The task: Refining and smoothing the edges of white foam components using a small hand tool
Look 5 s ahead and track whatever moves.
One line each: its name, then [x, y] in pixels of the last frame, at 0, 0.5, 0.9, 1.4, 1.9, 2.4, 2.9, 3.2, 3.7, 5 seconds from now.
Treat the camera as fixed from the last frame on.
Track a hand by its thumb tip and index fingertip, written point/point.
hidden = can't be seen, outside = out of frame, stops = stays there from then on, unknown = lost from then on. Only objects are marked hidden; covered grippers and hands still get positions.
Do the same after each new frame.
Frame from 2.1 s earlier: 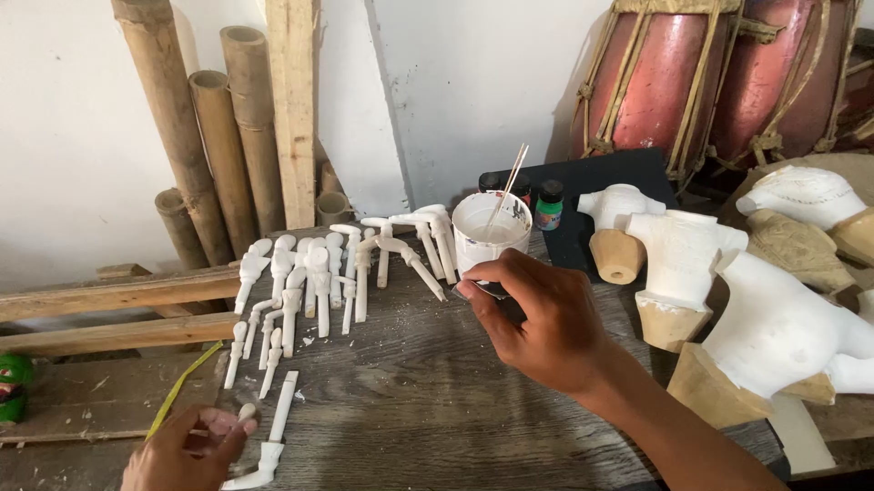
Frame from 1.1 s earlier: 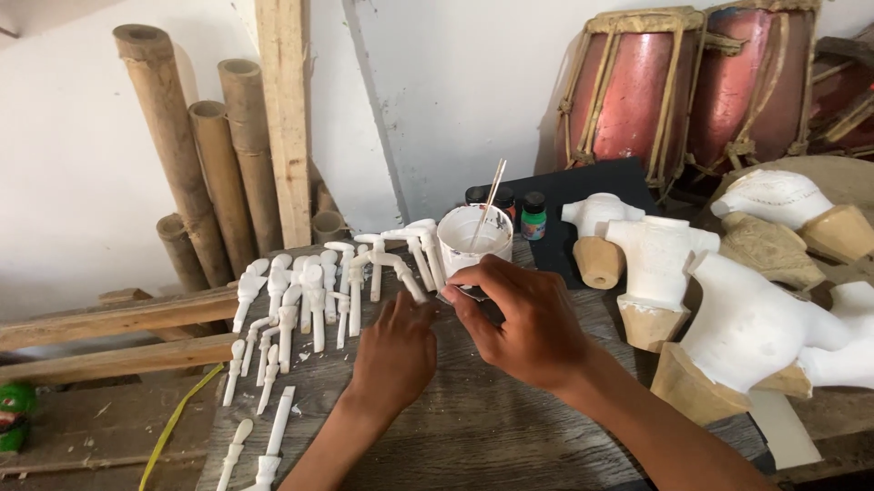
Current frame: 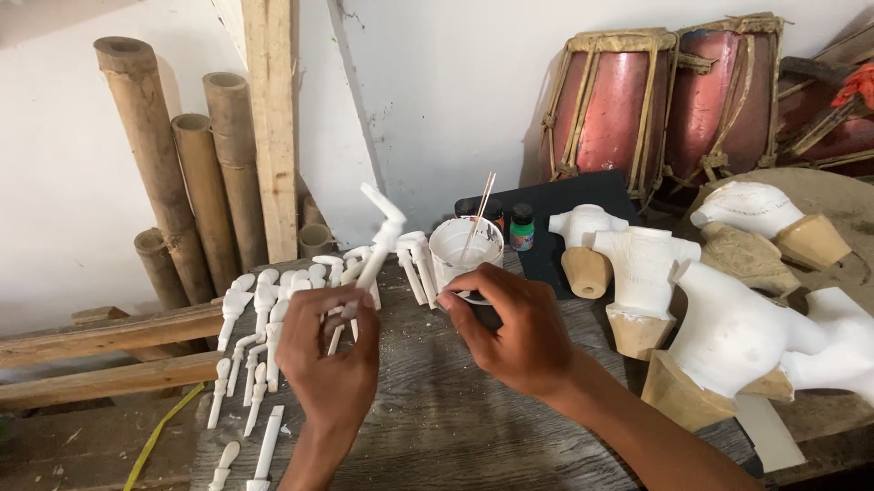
white bent puppet arm with flat hand: [385, 239] [411, 274] [400, 265] [404, 264] [416, 275] [411, 304] [401, 309] [397, 303] [401, 319] [399, 315]
gray folded sandpaper: [467, 296] [487, 283] [460, 329] [468, 338] [500, 288] [484, 299] [462, 326] [475, 327] [467, 294] [494, 284]
left hand: [364, 298]/[357, 293] [396, 322]/[393, 321] [391, 317]/[385, 314] [391, 320]/[387, 315] [405, 328]/[400, 323] [382, 321]/[368, 297] [397, 308]/[398, 296] [367, 287]/[381, 264] [394, 294]/[408, 288] [426, 331]/[422, 311]
right hand: [445, 300]/[451, 298] [451, 281]/[452, 268] [423, 347]/[424, 339] [439, 355]/[437, 359] [454, 284]/[453, 265] [438, 304]/[447, 308] [421, 328]/[445, 317] [441, 325]/[455, 290] [437, 299]/[447, 301] [466, 291]/[480, 264]

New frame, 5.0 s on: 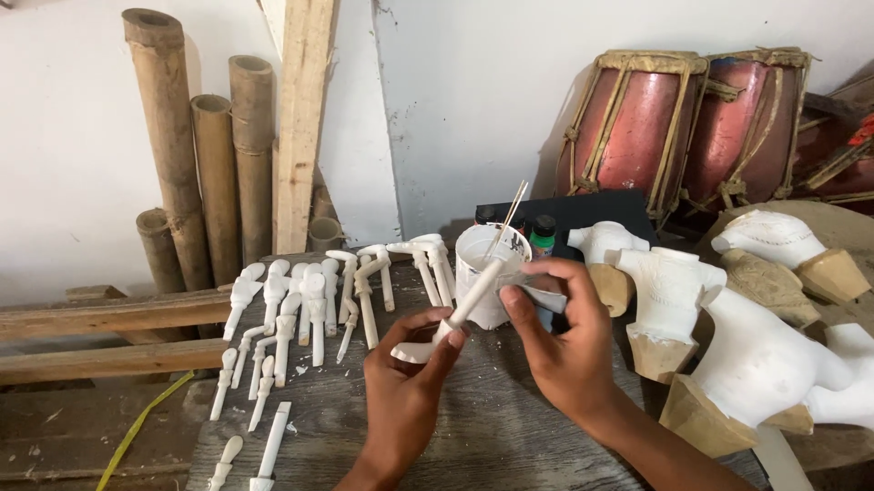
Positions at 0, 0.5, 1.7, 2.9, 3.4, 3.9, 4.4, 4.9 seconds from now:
white bent puppet arm with flat hand: [455, 318] [461, 323] [471, 334] [473, 337] stops
gray folded sandpaper: [538, 293] [495, 365] [536, 311] [509, 340] [529, 310] [515, 331] [526, 312] [525, 313]
left hand: [459, 336]/[453, 315] [463, 340]/[457, 318] [478, 355]/[468, 335] [481, 352]/[470, 336] [486, 359]/[475, 340] [482, 357]/[474, 344] [487, 356]/[477, 339] [487, 357]/[477, 336]
right hand: [510, 298]/[523, 272] [454, 379]/[461, 378] [501, 314]/[506, 316] [477, 350]/[475, 352] [492, 323]/[503, 333] [479, 338]/[501, 349] [491, 315]/[506, 332] [490, 320]/[493, 330]

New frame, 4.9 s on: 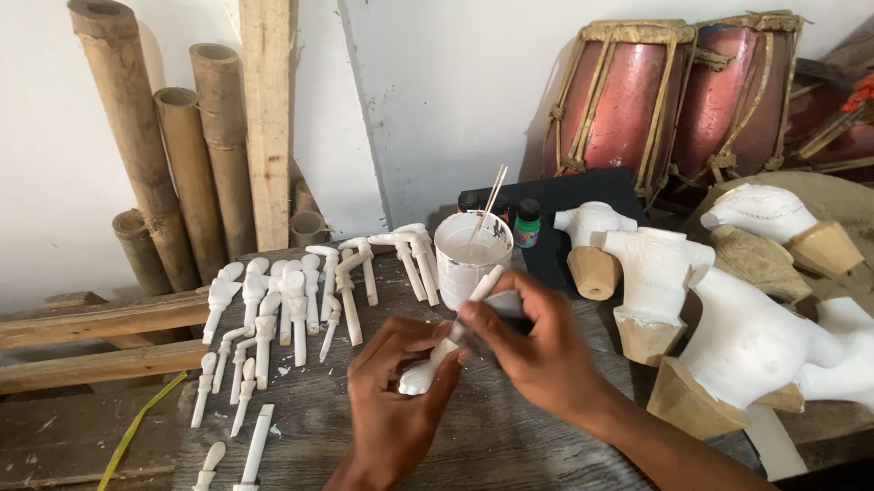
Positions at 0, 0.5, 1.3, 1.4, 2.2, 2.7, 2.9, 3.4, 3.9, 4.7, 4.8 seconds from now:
white bent puppet arm with flat hand: [452, 337] [448, 338] [451, 340] [449, 340] [455, 337] [454, 335] [449, 338] [447, 328] [427, 311] [426, 295] [429, 299]
gray folded sandpaper: [501, 306] [493, 316] [499, 310] [491, 319] [505, 315] [515, 303] [496, 322] [514, 290] [502, 269] [533, 261] [533, 266]
left hand: [463, 353]/[452, 331] [461, 351]/[449, 334] [461, 350]/[452, 334] [460, 351]/[453, 334] [466, 354]/[453, 339] [463, 350]/[454, 333] [458, 348]/[448, 336] [458, 347]/[445, 332] [436, 325]/[426, 309] [437, 304]/[427, 293] [443, 312]/[428, 297]
right hand: [463, 315]/[469, 324] [454, 327]/[482, 343] [461, 312]/[477, 328] [452, 323]/[476, 340] [467, 319]/[506, 331] [478, 297]/[519, 311] [454, 328]/[488, 333] [477, 289]/[503, 292] [480, 274]/[490, 269] [519, 268]/[526, 214] [520, 271]/[511, 237]

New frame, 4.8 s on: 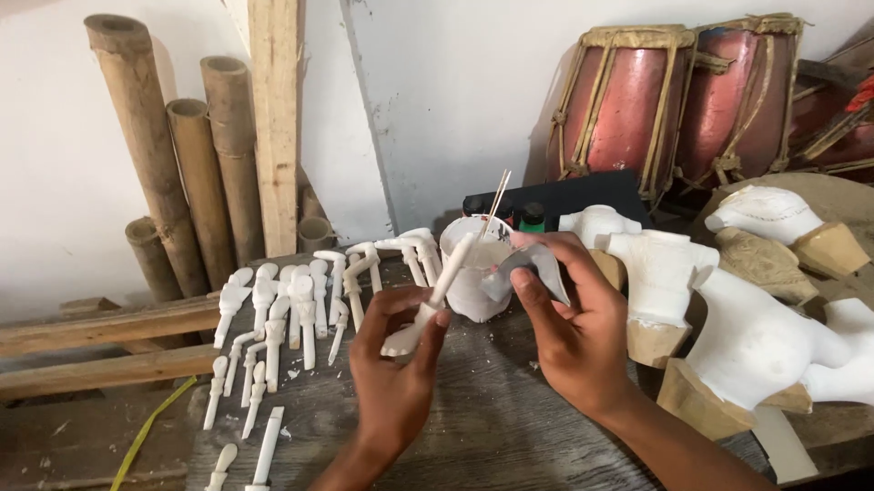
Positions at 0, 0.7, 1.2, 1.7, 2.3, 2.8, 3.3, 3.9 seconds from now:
white bent puppet arm with flat hand: [433, 301] [423, 306] [425, 305] [443, 316] [445, 318] [454, 318] stops
gray folded sandpaper: [534, 269] [452, 278] [443, 284] [468, 294] [491, 302] [512, 312] [506, 317] [532, 296]
left hand: [447, 314]/[432, 299] [431, 326]/[418, 309] [432, 326]/[422, 310] [447, 340]/[438, 323] [452, 338]/[439, 318] [456, 340]/[442, 316] stops
right hand: [521, 274]/[513, 241] [479, 314]/[452, 310] [442, 351]/[428, 307] [476, 306]/[482, 292] [465, 311]/[475, 301] [479, 310]/[507, 310] [472, 314]/[500, 315] [501, 288]/[514, 287]

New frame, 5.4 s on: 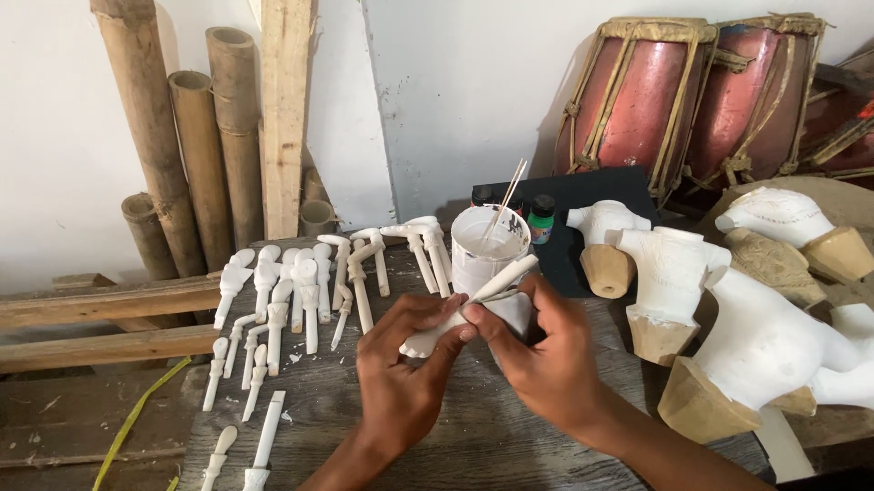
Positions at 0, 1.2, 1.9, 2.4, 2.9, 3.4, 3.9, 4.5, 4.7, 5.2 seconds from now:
white bent puppet arm with flat hand: [470, 308] [473, 308] [473, 303] [472, 309] [471, 316] [474, 318] [475, 315] [473, 315] [487, 325] [477, 314]
gray folded sandpaper: [505, 312] [528, 301] [509, 312] [527, 301] [557, 286] [559, 289] [557, 289] [560, 283] [635, 248] [569, 278]
left hand: [470, 328]/[461, 308] [467, 331]/[462, 310] [464, 328]/[465, 312] [459, 326]/[465, 316] [460, 326]/[465, 323] [455, 326]/[470, 325] [460, 326]/[470, 321] [458, 325]/[470, 324] [468, 340]/[473, 328] [460, 330]/[468, 322]
right hand: [471, 315]/[502, 328] [493, 305]/[527, 323] [471, 322]/[498, 329] [493, 308]/[515, 311] [521, 287]/[532, 293] [522, 283]/[545, 291] [517, 297]/[537, 294] [525, 292]/[537, 284] [609, 226]/[619, 231] [536, 270]/[525, 258]

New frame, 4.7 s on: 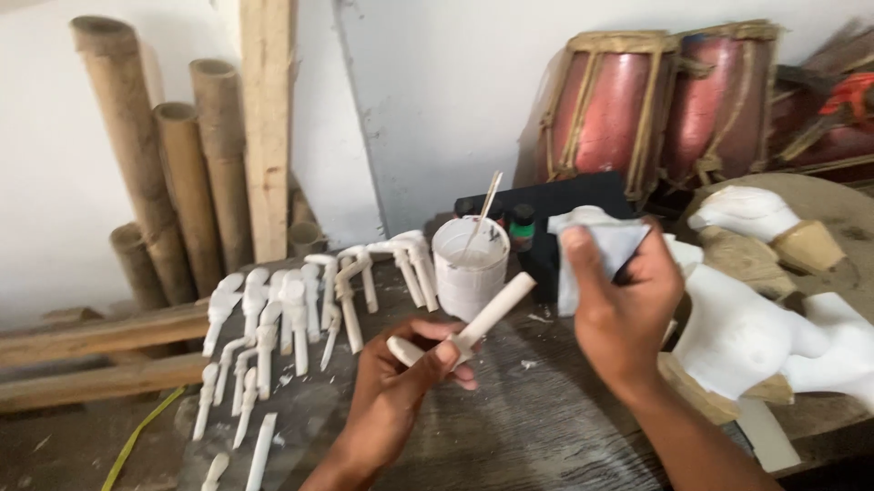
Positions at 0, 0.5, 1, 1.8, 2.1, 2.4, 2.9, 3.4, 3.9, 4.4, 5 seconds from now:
white bent puppet arm with flat hand: [470, 334] [460, 324] [460, 328] [463, 330] [462, 324] [465, 322] [457, 318] [449, 316] [453, 319] [451, 320] [447, 328]
gray folded sandpaper: [605, 252] [544, 284] [550, 286] [546, 292] [552, 290] [552, 287] [538, 296] [487, 326] [520, 299] [530, 293] [492, 321]
left hand: [452, 350]/[458, 338] [444, 341]/[452, 333] [449, 344]/[450, 337] [448, 344]/[454, 336] [447, 339]/[449, 324] [452, 337]/[462, 334] [452, 338]/[454, 326] [449, 337]/[446, 320] [452, 340]/[448, 325] [449, 339]/[441, 326] [448, 343]/[437, 333]
right hand: [579, 233]/[590, 237] [511, 278]/[503, 268] [515, 276]/[514, 271] [521, 271]/[506, 276] [526, 268]/[509, 270] [524, 266]/[523, 257] [497, 293]/[521, 294] [456, 335]/[470, 325] [483, 309]/[499, 303] [496, 284]/[513, 282] [459, 325]/[471, 318]

